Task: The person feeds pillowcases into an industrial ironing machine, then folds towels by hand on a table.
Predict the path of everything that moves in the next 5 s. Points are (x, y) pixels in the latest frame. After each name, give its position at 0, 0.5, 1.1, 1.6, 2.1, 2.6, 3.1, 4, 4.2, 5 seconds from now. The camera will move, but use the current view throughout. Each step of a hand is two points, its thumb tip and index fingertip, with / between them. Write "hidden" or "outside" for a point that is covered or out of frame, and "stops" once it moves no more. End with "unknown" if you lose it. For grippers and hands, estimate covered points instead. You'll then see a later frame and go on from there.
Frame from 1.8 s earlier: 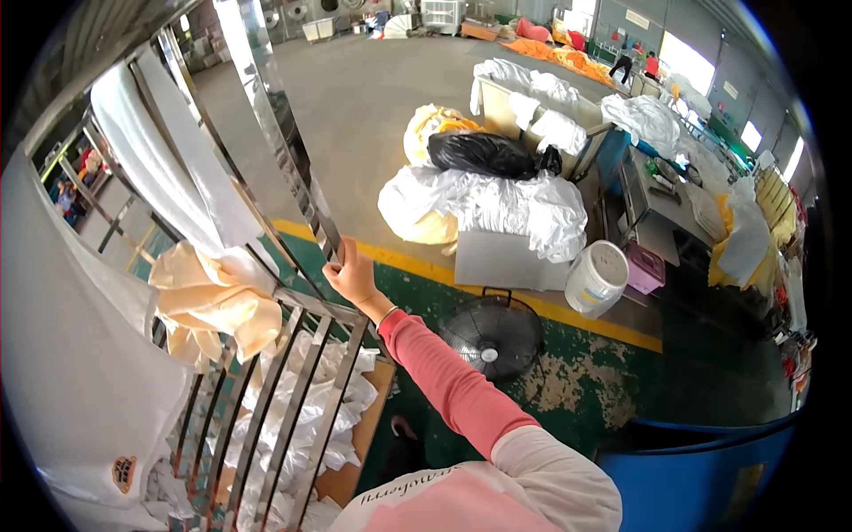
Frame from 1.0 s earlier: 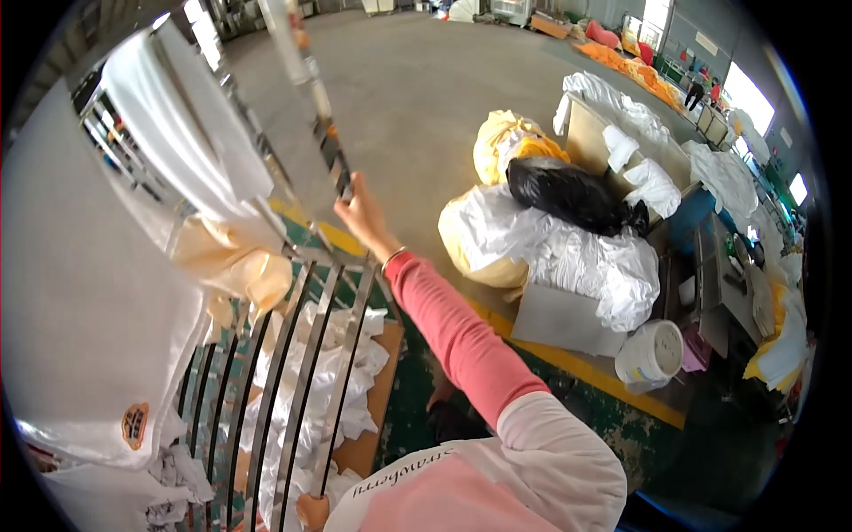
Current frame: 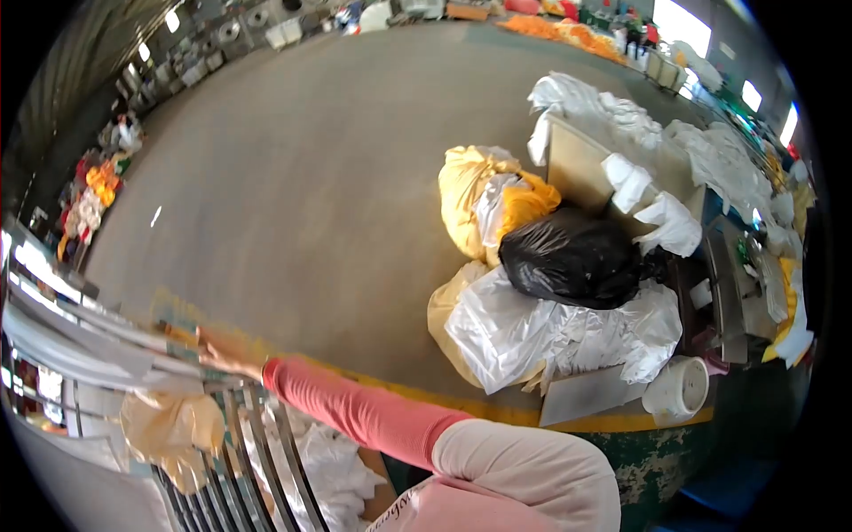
metal laundry cart: (200, 426) (212, 377) (269, 329) (295, 257) (325, 277) (336, 209) (354, 236) stops
white towel with gold lettering: hidden hidden hidden hidden hidden outside outside (700, 248) (659, 367) (640, 512)
left hand: (355, 530)/outside (345, 514)/(344, 518) (361, 398)/(352, 395) (391, 313)/(383, 313) (417, 267)/(408, 266) (428, 303)/(402, 279) unknown
right hand: (202, 357)/(204, 340) (230, 246)/(236, 232) (334, 142)/(341, 126) (342, 111)/(344, 103) (312, 9)/(299, 4) outside outside (691, 150)/(671, 140) (713, 287)/(700, 274) (685, 506)/(680, 494)

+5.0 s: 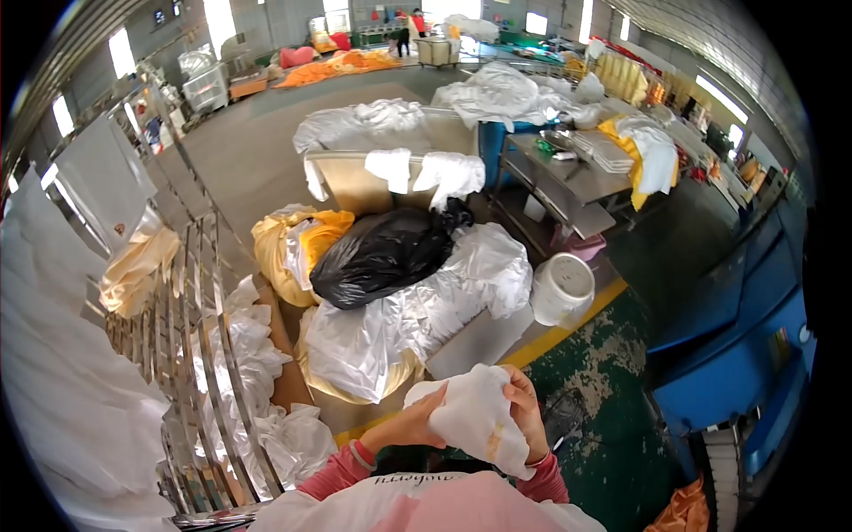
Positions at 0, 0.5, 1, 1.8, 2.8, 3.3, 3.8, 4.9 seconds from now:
white towel with gold lettering: (477, 416) (476, 525) outside outside (658, 517) (660, 480) (677, 456) (704, 290)
left hand: (441, 446)/(457, 383) (449, 503)/(456, 498) (557, 523)/outside outside (650, 525)/(652, 520) (650, 488)/(653, 481) (678, 455)/(678, 451) (714, 286)/(711, 289)
right hand: (509, 386)/(497, 379) (497, 527)/(485, 515) outside outside outside/(657, 520) (661, 494)/(664, 477) (680, 469)/(691, 448) (707, 295)/(707, 289)

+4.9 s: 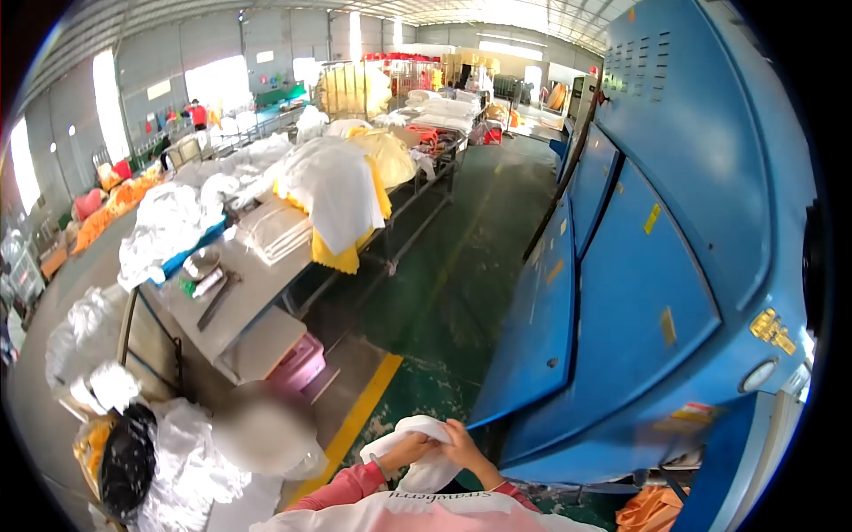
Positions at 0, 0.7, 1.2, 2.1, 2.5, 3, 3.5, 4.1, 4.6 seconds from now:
white towel with gold lettering: (419, 450) (433, 255) (470, 185) (498, 142) (508, 135) (502, 129) (509, 116) (501, 106) (493, 93)
left hand: (437, 443)/(438, 441) (432, 234)/(434, 238) (486, 168)/(481, 173) (498, 128)/(499, 131) (503, 122)/(505, 124) (492, 116)/(494, 117) (499, 106)/(500, 107) (490, 100)/(490, 101) (483, 88)/(481, 86)
right hand: (439, 445)/(441, 426) (444, 271)/(440, 276) (474, 196)/(469, 198) (502, 146)/(497, 149) (517, 138)/(515, 141) (517, 135)/(516, 136) (526, 120)/(526, 120) (515, 106)/(514, 104) (505, 92)/(505, 90)

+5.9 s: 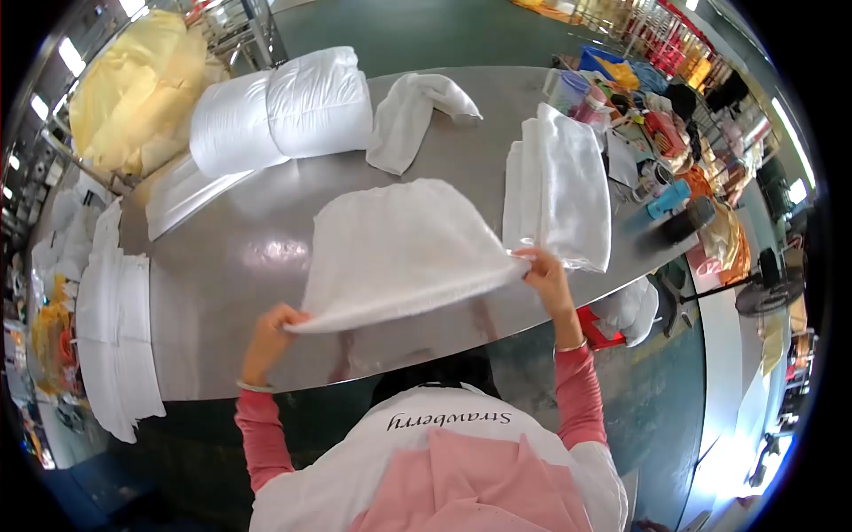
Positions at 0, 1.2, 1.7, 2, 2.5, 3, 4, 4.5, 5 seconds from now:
white towel with gold lettering: (399, 255) (390, 270) (387, 300) stops
white towel with gold lettering: (415, 113) (415, 113) (415, 95) (362, 167) (351, 192) (397, 153) (373, 181) (379, 179) (411, 251)
left hand: (300, 325)/(296, 325) (363, 294)/(343, 273) (331, 314)/(307, 298) (391, 214)/(360, 182) (357, 200)/(350, 174) (333, 152)/(367, 154) (266, 162)/(269, 154) (266, 159)/(262, 143) (339, 352)/(339, 342)
right hand: (526, 277)/(515, 254) (412, 229)/(412, 210) (386, 134)/(387, 119) (389, 190)/(363, 133) (414, 188)/(400, 169) (452, 76)/(412, 89) (477, 124)/(450, 137) (474, 92)/(469, 97) (502, 265)/(501, 260)

